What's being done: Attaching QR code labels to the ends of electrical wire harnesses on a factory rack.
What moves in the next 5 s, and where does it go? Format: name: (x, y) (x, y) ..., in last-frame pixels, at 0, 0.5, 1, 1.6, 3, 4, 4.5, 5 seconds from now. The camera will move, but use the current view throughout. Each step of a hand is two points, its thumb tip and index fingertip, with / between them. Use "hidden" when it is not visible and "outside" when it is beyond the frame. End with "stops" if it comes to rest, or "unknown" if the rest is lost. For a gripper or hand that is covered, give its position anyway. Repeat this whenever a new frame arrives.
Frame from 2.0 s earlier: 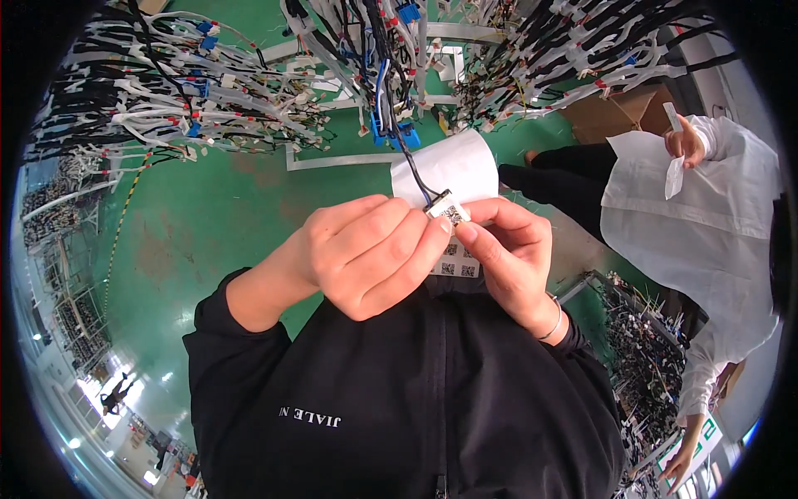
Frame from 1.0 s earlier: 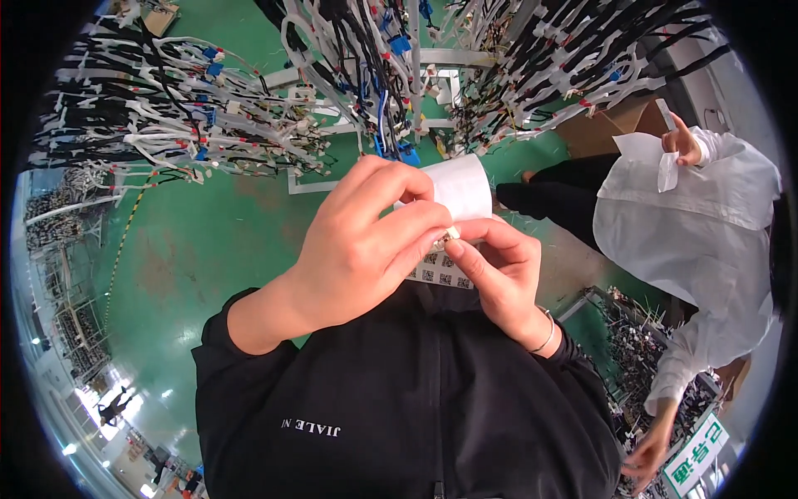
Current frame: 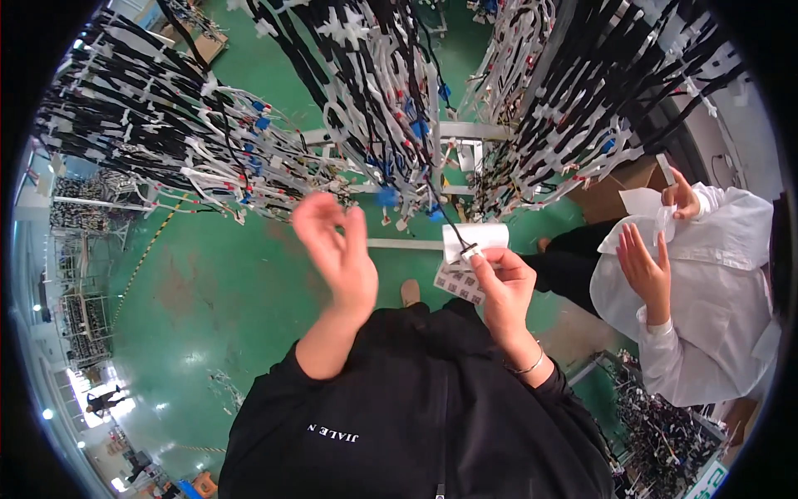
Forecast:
QR code label sheet: (469, 256) (484, 230) (494, 271) (519, 304) (493, 224) (403, 324) (398, 311) (415, 317)
black wire harness with blue and white connectors: (436, 193) (453, 152) (496, 172) (545, 215) (493, 149) (389, 247) (340, 320) (424, 221)
black wire harness with blue and white connectors: hidden hidden (358, 88) (367, 146) (357, 205) (339, 261) (313, 329) (413, 221)
small QR code sticker: (471, 254) hidden hidden hidden hidden hidden (366, 352) hidden
left hand: (360, 214)/(337, 198) (349, 71)/(316, 64) (394, 81)/(347, 69) (392, 129)/(364, 113) (378, 204)/(393, 198) (351, 235)/(401, 204) (279, 268)/(277, 267) (436, 248)/(437, 222)
right hand: (474, 260)/(473, 259) (488, 231)/(488, 233) (537, 240)/(525, 246) (558, 274)/(523, 257) (528, 205)/(516, 210) (432, 310)/(423, 299) (368, 349)/(373, 336) (419, 323)/(416, 311)

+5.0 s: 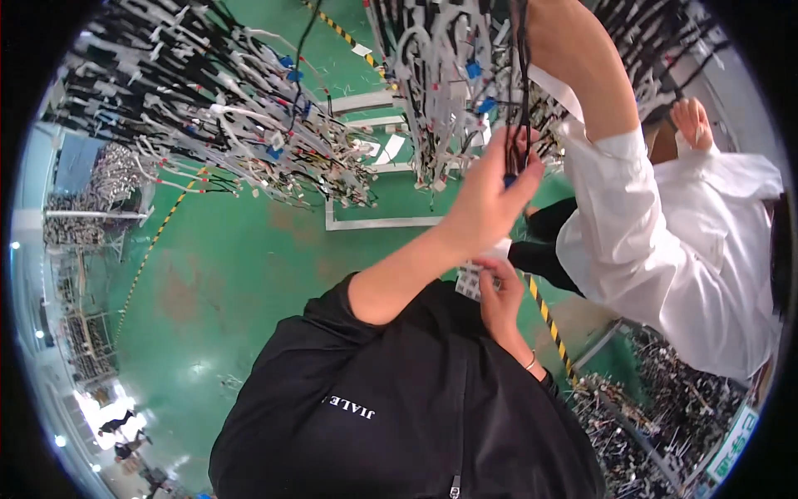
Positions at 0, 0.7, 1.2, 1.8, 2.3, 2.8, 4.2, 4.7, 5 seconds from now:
QR code label sheet: (479, 268) (494, 254) (487, 254) (454, 287) (465, 292) (361, 267) (288, 117) (274, 109) (280, 140)
black wire harness with blue and white connectors: (521, 143) (510, 109) hidden hidden hidden hidden hidden hidden hidden
black wire harness with blue and white connectors: (510, 143) (500, 113) hidden hidden hidden hidden hidden hidden hidden
black wire harness with blue and white connectors: hidden hidden hidden hidden hidden hidden (156, 60) (177, 63) (133, 125)
left hand: (537, 167)/(532, 146) (485, 177)/(492, 130) (334, 103)/(298, 75) (470, 138)/(470, 146) (436, 160)/(430, 143) (347, 268)/(348, 264) (169, 65)/(158, 69) (187, 61)/(179, 59) (142, 138)/(160, 134)
right hand: (484, 274)/(480, 262) (497, 265)/(492, 251) (497, 265)/(486, 256) (473, 298)/(463, 293) (479, 296)/(473, 287) (388, 276)/(382, 277) (291, 63)/(288, 43) (251, 37)/(245, 11) (267, 67)/(277, 72)

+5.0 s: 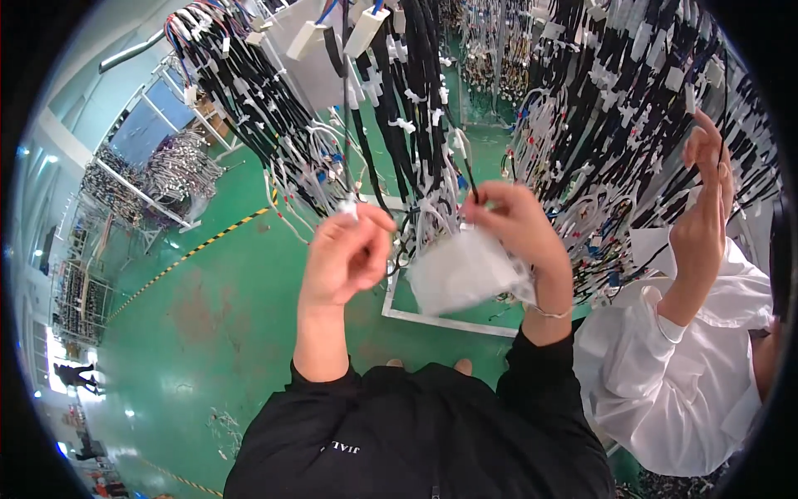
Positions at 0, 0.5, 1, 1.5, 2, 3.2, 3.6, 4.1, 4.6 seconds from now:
QR code label sheet: (464, 271) (481, 336) (463, 343) (354, 381) (329, 343) (400, 329) (395, 333) stops
black wire harness with blue and white connectors: (354, 200) (367, 273) (372, 315) (431, 335) (418, 325) (441, 302) (442, 297) (437, 301) (434, 302)
left hand: (368, 223)/(386, 228) (404, 303)/(413, 304) (361, 317)/(390, 314) (307, 331)/(289, 309) (320, 344)/(312, 326) (371, 335)/(372, 329) stops
right hand: (470, 207)/(471, 211) (506, 292)/(511, 289) (478, 348)/(472, 335) (383, 377)/(370, 360) (411, 357)/(404, 344) (408, 350)/(397, 337) (410, 349)/(398, 338) (400, 349)/(389, 332) (404, 353)/(395, 348)

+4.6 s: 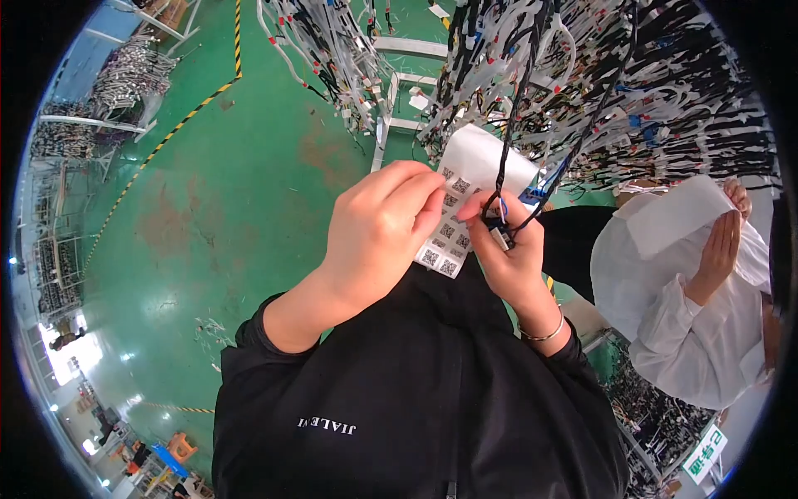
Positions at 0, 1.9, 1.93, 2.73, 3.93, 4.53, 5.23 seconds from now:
QR code label sheet: (468, 193) (460, 229) (460, 230) (496, 216) (455, 218) (453, 207) (457, 205)
black wire harness with blue and white connectors: (524, 150) (539, 173) (538, 174) (573, 189) (524, 198) (521, 191) (524, 189)
small QR code sticker: hidden (423, 169) (433, 177) (503, 209) (516, 274) (513, 263) (516, 259)
left hand: (435, 195)/(436, 182) (406, 174)/(404, 167) (417, 184)/(415, 176) (491, 206)/(495, 200) (470, 294)/(500, 285) (471, 284)/(500, 274) (475, 281)/(503, 271)
right hand: (473, 221)/(465, 212) (531, 227)/(492, 214) (536, 231)/(492, 214) (567, 230)/(518, 214) (544, 247)/(484, 242) (540, 234)/(481, 228) (541, 231)/(487, 225)

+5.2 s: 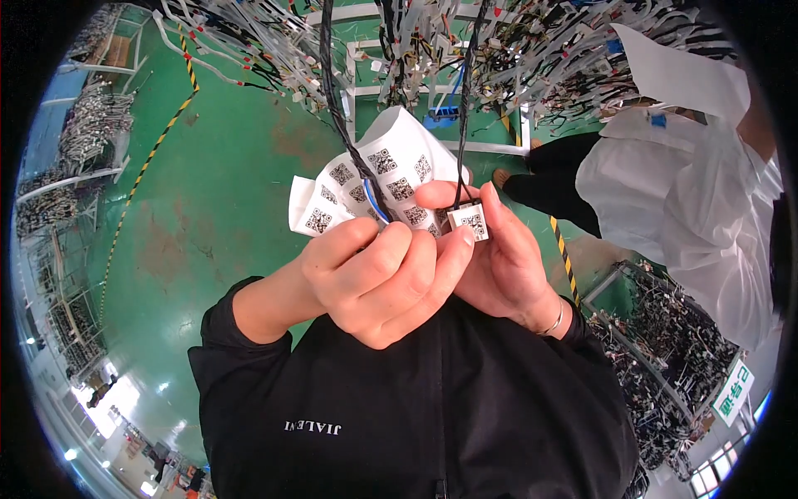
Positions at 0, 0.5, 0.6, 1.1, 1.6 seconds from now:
small QR code sticker: (470, 223) (472, 229) (473, 228) (479, 206) hidden
left hand: (427, 257)/(456, 241) (430, 260)/(458, 244) (431, 260)/(459, 243) (443, 241)/(462, 212) (376, 186)/(348, 127)
right hand: (498, 182)/(420, 191) (500, 187)/(421, 196) (500, 188)/(424, 196) (507, 180)/(431, 172) (481, 163)/(428, 153)

